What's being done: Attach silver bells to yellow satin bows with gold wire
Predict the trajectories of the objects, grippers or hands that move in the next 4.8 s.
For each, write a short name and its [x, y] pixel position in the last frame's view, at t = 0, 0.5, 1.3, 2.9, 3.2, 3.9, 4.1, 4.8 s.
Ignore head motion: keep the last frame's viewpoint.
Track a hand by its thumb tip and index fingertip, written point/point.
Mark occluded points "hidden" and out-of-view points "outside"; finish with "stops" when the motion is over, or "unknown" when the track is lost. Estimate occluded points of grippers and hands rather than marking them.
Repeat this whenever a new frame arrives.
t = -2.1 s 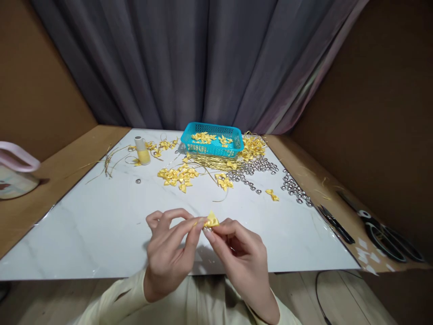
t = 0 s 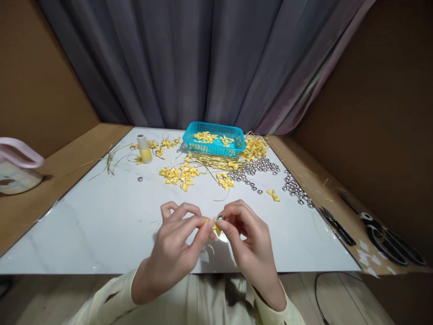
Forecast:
yellow satin bow: [215, 227] [216, 223] [215, 220] [224, 221] [224, 219] [227, 214] stops
silver bell: [220, 218] [223, 215] [218, 211] [228, 216] [227, 214] [234, 213] [233, 213] [231, 211]
black thread snips: [337, 227] [337, 227] [337, 227] [345, 225] [329, 226] [252, 231] stops
left hand: [208, 220]/[212, 236] [205, 222]/[215, 232] [213, 213]/[213, 233] [223, 208]/[219, 226] [225, 206]/[221, 223] [234, 208]/[229, 222] [233, 208]/[227, 223] [231, 207]/[224, 222]
right hand: [222, 217]/[222, 226] [223, 213]/[224, 220] [228, 215]/[220, 216] [357, 231]/[358, 231] unknown

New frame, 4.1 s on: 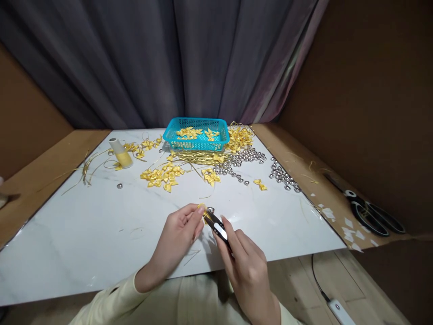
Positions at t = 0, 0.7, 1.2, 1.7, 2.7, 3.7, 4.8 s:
yellow satin bow: [204, 212] [202, 211] [202, 210] [201, 209] [204, 214] [199, 211] [156, 238]
silver bell: [210, 210] [208, 208] [207, 208] [205, 207] [209, 210] [203, 206] hidden
black thread snips: [217, 227] [216, 228] [216, 227] [216, 228] [216, 228] hidden [279, 208]
left hand: [208, 205]/[206, 221] [206, 204]/[202, 221] [206, 204]/[202, 217] [204, 203]/[202, 214] [209, 208]/[206, 224] [200, 198]/[198, 210] [159, 208]/[153, 234]
right hand: [220, 238]/[221, 215] [220, 238]/[220, 217] [221, 238]/[221, 217] [221, 239]/[220, 218] [217, 234]/[216, 216] [294, 194]/[300, 190] [159, 221]/[180, 205]

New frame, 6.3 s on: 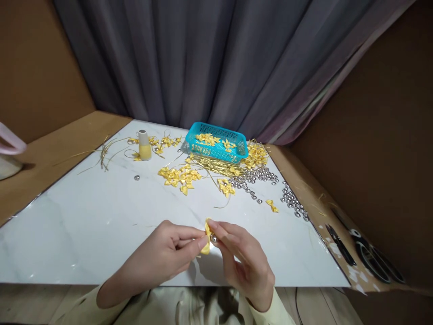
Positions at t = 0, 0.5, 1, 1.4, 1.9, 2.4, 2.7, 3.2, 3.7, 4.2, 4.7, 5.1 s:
yellow satin bow: [206, 237] [220, 232] [226, 229] [228, 231] [226, 227] [226, 227] [226, 227] [226, 223] [224, 224] [222, 223] [220, 221] [220, 217]
silver bell: [213, 238] [233, 237] [240, 231] [241, 232] [236, 229] [236, 227] [237, 227] [238, 223] [237, 223] [235, 221] [233, 219] [233, 217]
black thread snips: [340, 245] [342, 242] [343, 240] [346, 247] [254, 241] [255, 241] [254, 240] [252, 238] [250, 235] [249, 236] [241, 229] [244, 231]
left hand: [208, 241]/[197, 264] [227, 239]/[221, 246] [233, 231]/[224, 240] [241, 237]/[231, 244] [235, 234]/[230, 239] [234, 233]/[229, 238] [237, 233]/[231, 237] [233, 227]/[223, 244] [229, 228]/[224, 245] [223, 228]/[211, 246] [220, 228]/[213, 244] [219, 227]/[214, 242]
right hand: [222, 243]/[228, 230] [337, 228]/[335, 225] [339, 241]/[337, 247] [351, 252]/[340, 242] [251, 258]/[248, 231] [254, 258]/[248, 232] [253, 257]/[247, 231] [248, 257]/[245, 228] [248, 255]/[245, 228] [244, 249]/[243, 225] [248, 250]/[241, 225] [237, 244]/[237, 221]

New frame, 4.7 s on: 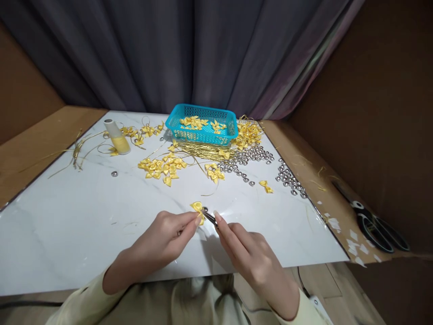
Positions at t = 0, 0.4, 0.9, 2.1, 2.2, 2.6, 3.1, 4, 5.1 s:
yellow satin bow: [198, 211] [197, 208] [196, 205] [198, 203] [202, 207] [209, 214] [202, 221] [202, 234] [197, 224]
silver bell: [205, 209] [204, 207] [202, 204] [362, 207] [364, 207] [333, 204] [276, 200] stops
black thread snips: [213, 220] [215, 223] [209, 217] [372, 218] [371, 223] [331, 197] [228, 223] [210, 230] [232, 217]
left hand: [197, 219]/[190, 237] [195, 219]/[190, 235] [193, 216]/[189, 233] [198, 212]/[199, 220] [203, 214]/[203, 222] [212, 222]/[210, 231] [202, 231]/[203, 242] [199, 243]/[205, 248] [189, 212]/[195, 239]
right hand: [231, 238]/[218, 214] [218, 234]/[214, 210] [218, 233]/[215, 209] [352, 214]/[361, 208] [361, 218]/[365, 213] [321, 196]/[320, 193] [202, 229]/[204, 228] [214, 235]/[207, 238] [204, 221]/[207, 231]

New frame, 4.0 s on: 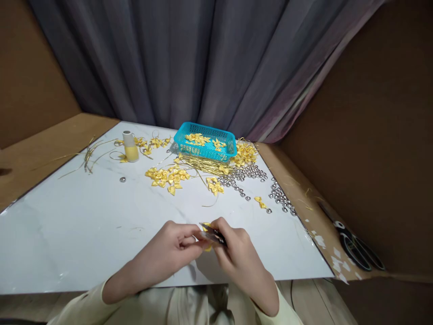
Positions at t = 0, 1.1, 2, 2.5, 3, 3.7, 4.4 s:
yellow satin bow: [208, 238] [205, 228] [208, 246] [209, 249] [208, 250] [207, 252] [201, 244]
black thread snips: [214, 235] [237, 223] [228, 229] [229, 230] [226, 233] [226, 230] [226, 241]
gold wire piece: hidden [194, 235] [196, 253] [197, 255] [197, 254] [198, 257] [194, 250]
left hand: [206, 245]/[209, 252] [201, 215]/[203, 242] [203, 236]/[196, 255] [204, 239]/[200, 260] [202, 238]/[206, 255] [207, 241]/[194, 262] [205, 231]/[193, 250]
right hand: [218, 240]/[212, 241] [212, 225]/[213, 235] [213, 236]/[213, 217] [215, 237]/[217, 218] [214, 241]/[217, 219] [218, 233]/[223, 214] [213, 241]/[223, 227]

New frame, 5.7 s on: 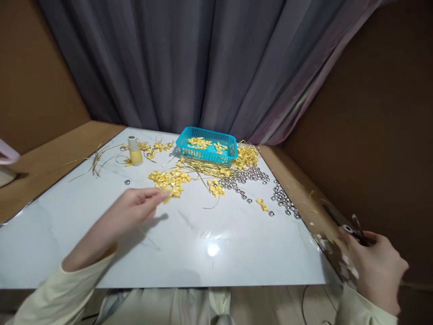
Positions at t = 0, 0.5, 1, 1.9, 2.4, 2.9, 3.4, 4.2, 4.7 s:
black thread snips: [359, 232] hidden hidden [287, 166] hidden hidden hidden hidden hidden
gold wire piece: hidden hidden hidden [196, 151] [210, 132] [213, 125] [216, 133] stops
left hand: [173, 196]/[168, 208] [144, 170]/[145, 168] [129, 134]/[140, 140] [202, 139]/[213, 145] [211, 124]/[214, 125] [212, 124]/[216, 120] [219, 131]/[215, 127] [217, 131]/[215, 132] [215, 131]/[216, 131]

